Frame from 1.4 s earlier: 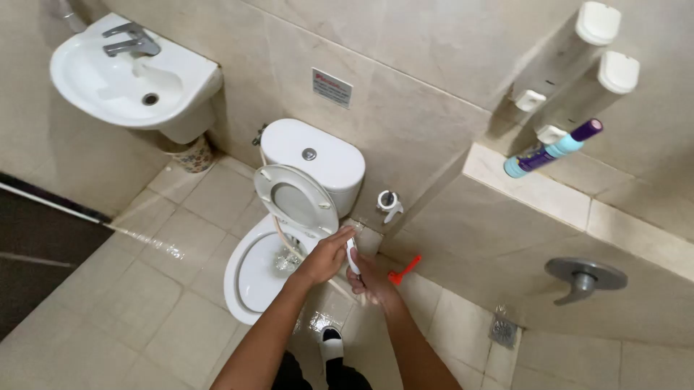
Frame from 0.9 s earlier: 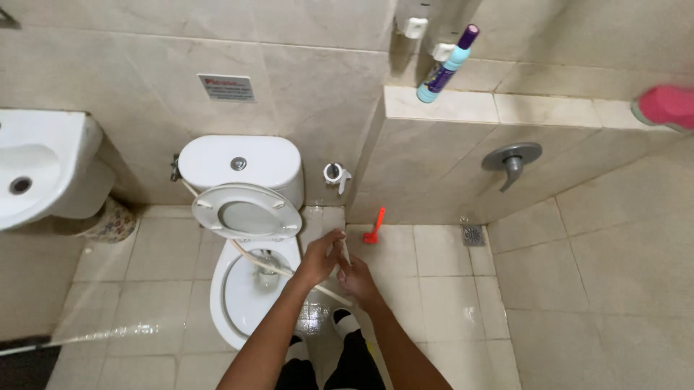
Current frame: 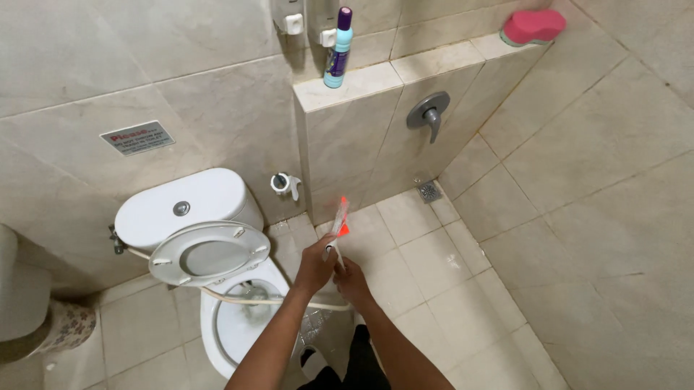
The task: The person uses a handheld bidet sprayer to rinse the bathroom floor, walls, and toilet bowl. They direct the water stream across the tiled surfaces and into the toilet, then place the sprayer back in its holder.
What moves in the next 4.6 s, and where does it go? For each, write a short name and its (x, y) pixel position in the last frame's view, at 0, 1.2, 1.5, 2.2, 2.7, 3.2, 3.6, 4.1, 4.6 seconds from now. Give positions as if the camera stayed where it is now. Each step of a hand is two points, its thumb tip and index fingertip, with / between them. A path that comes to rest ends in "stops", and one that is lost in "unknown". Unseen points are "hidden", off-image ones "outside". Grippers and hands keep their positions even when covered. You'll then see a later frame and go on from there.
white handheld bidet sprayer with hose: (335, 252) (355, 221) (356, 211) (354, 202) (356, 216) (372, 247) (380, 279) (385, 344) outside
left hand: (333, 250)/(334, 236) (360, 213)/(362, 203) (359, 204)/(360, 189) (357, 197)/(356, 182) (356, 208)/(361, 196) (372, 245)/(380, 232) (381, 277)/(391, 264) (388, 348)/(401, 331) outside
right hand: (333, 264)/(332, 269) (352, 229)/(347, 236) (355, 216)/(348, 224) (352, 211)/(348, 218) (353, 223)/(350, 227) (367, 258)/(363, 263) (371, 285)/(365, 290) (373, 348)/(371, 337) outside

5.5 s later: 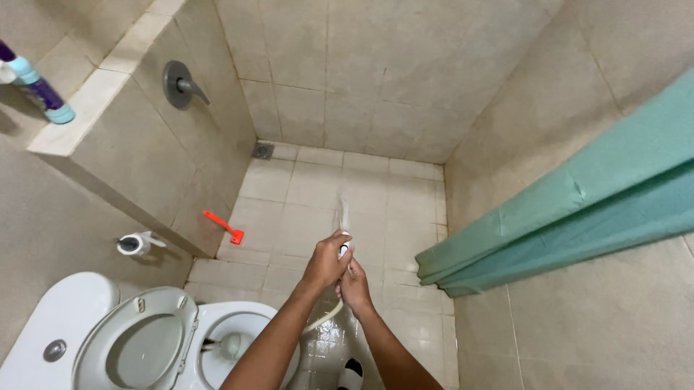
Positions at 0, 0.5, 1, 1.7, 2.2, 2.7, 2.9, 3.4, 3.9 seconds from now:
white handheld bidet sprayer with hose: (345, 251) (335, 271) (350, 293) (346, 310) (351, 324) (366, 350) (377, 371) outside outside
left hand: (350, 249)/(348, 236) (335, 272)/(339, 257) (345, 298)/(357, 283) (342, 310)/(354, 294) (347, 326)/(361, 309) (361, 354)/(377, 335) (373, 377)/(388, 360) outside outside
right hand: (343, 261)/(334, 265) (327, 282)/(323, 281) (336, 304)/(339, 294) (336, 314)/(335, 307) (341, 328)/(340, 325) (354, 350)/(352, 346) (365, 371)/(362, 368) outside outside

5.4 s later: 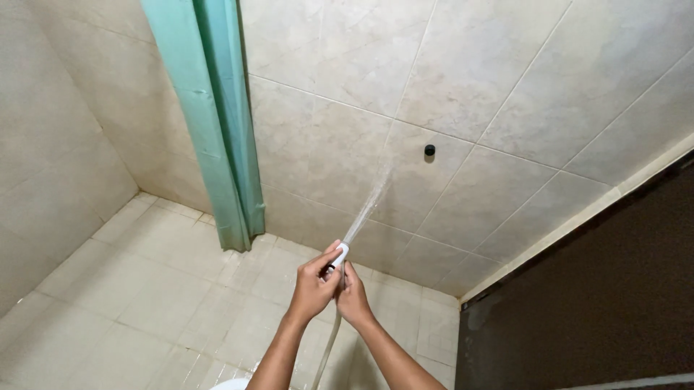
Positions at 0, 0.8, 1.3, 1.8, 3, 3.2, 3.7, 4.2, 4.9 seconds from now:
white handheld bidet sprayer with hose: (339, 260) (406, 262) (405, 257) (376, 249) (319, 253) (297, 265) (248, 286) (239, 285) (259, 270)
left hand: (337, 268)/(339, 247) (405, 267)/(412, 251) (404, 262)/(410, 246) (376, 256)/(379, 238) (321, 260)/(313, 236) (298, 275)/(285, 249) (252, 297)/(229, 273) (239, 300)/(232, 272) (259, 285)/(252, 262)
right hand: (335, 270)/(328, 264) (392, 272)/(392, 261) (392, 268)/(390, 256) (364, 262)/(363, 256) (313, 270)/(309, 254) (294, 280)/(293, 267) (254, 303)/(246, 282) (240, 302)/(233, 282) (258, 285)/(255, 270)

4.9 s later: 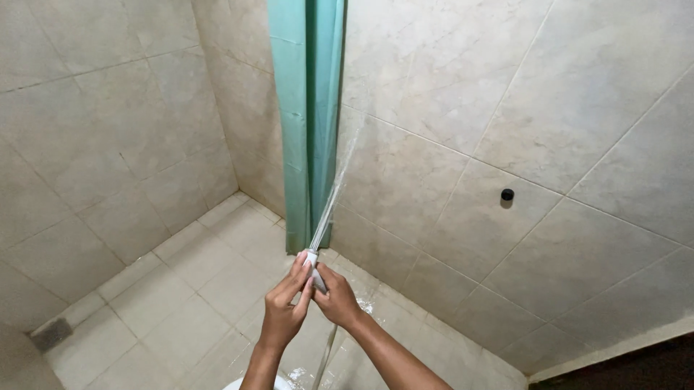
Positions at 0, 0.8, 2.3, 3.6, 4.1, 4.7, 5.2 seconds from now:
white handheld bidet sprayer with hose: (313, 269) (398, 274) (483, 312) (416, 274) (417, 272) (412, 273) (395, 272)
left hand: (310, 281)/(308, 259) (388, 282)/(398, 265) (477, 312)/(492, 301) (410, 279)/(417, 262) (409, 277)/(417, 260) (406, 277)/(414, 260) (393, 275)/(397, 259)
right hand: (309, 283)/(310, 269) (384, 287)/(391, 278) (462, 315)/(466, 306) (400, 286)/(402, 275) (401, 286)/(404, 273) (398, 286)/(401, 278) (384, 286)/(383, 271)

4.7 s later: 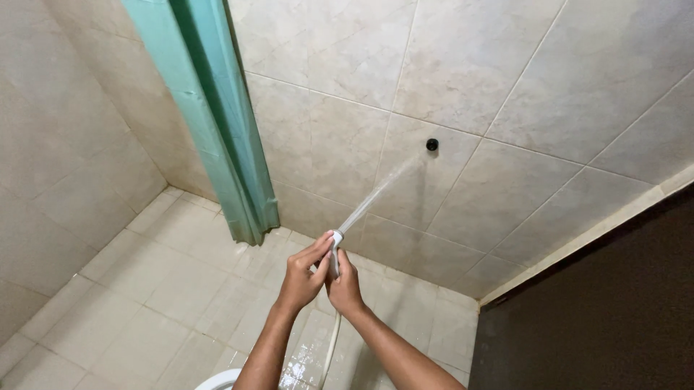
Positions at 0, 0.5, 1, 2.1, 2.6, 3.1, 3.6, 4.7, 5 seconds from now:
white handheld bidet sprayer with hose: (335, 249) (317, 252) (297, 256) (247, 269) (233, 273) (188, 275) (152, 281) (166, 289) (168, 304)
left hand: (327, 255)/(332, 236) (312, 257)/(314, 239) (292, 261)/(292, 244) (240, 271)/(235, 254) (222, 274)/(219, 257) (176, 275)/(169, 259) (135, 286)/(126, 268) (156, 294)/(159, 268) (161, 313)/(163, 288)
right hand: (325, 264)/(326, 255) (309, 268)/(306, 252) (293, 272)/(286, 262) (243, 281)/(238, 272) (234, 292)/(228, 283) (189, 289)/(179, 275) (158, 295)/(148, 278) (155, 304)/(151, 287) (150, 326)/(138, 299)

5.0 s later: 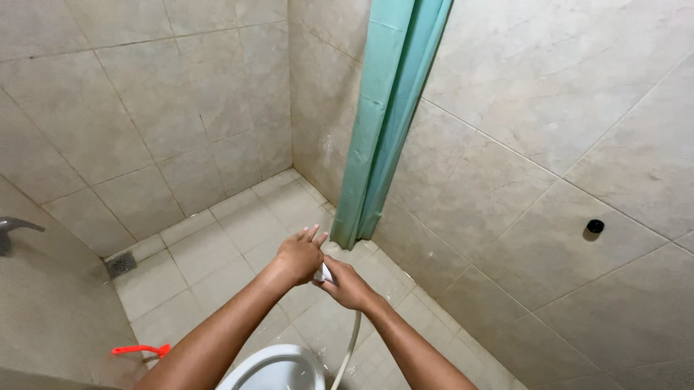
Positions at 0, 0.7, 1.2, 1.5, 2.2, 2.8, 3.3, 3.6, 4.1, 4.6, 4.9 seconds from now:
white handheld bidet sprayer with hose: (322, 271) (322, 282) (309, 287) (315, 286) (309, 277) (312, 268) (298, 252) (283, 246) (254, 242) (252, 247) (261, 249)
left hand: (310, 275)/(316, 255) (309, 277)/(316, 267) (296, 300)/(302, 278) (297, 303)/(306, 275) (301, 287)/(302, 281) (305, 276)/(305, 269) (288, 260)/(294, 251) (273, 256)/(281, 248) (245, 253)/(253, 240) (248, 259)/(251, 244) (263, 266)/(261, 248)
right hand: (313, 282)/(310, 257) (323, 287)/(318, 288) (312, 289)/(316, 303) (310, 290)/(304, 289) (312, 291)/(309, 290) (313, 282)/(310, 278) (300, 267)/(297, 258) (286, 262)/(283, 252) (260, 257)/(256, 249) (256, 261)/(252, 251) (266, 261)/(259, 245)

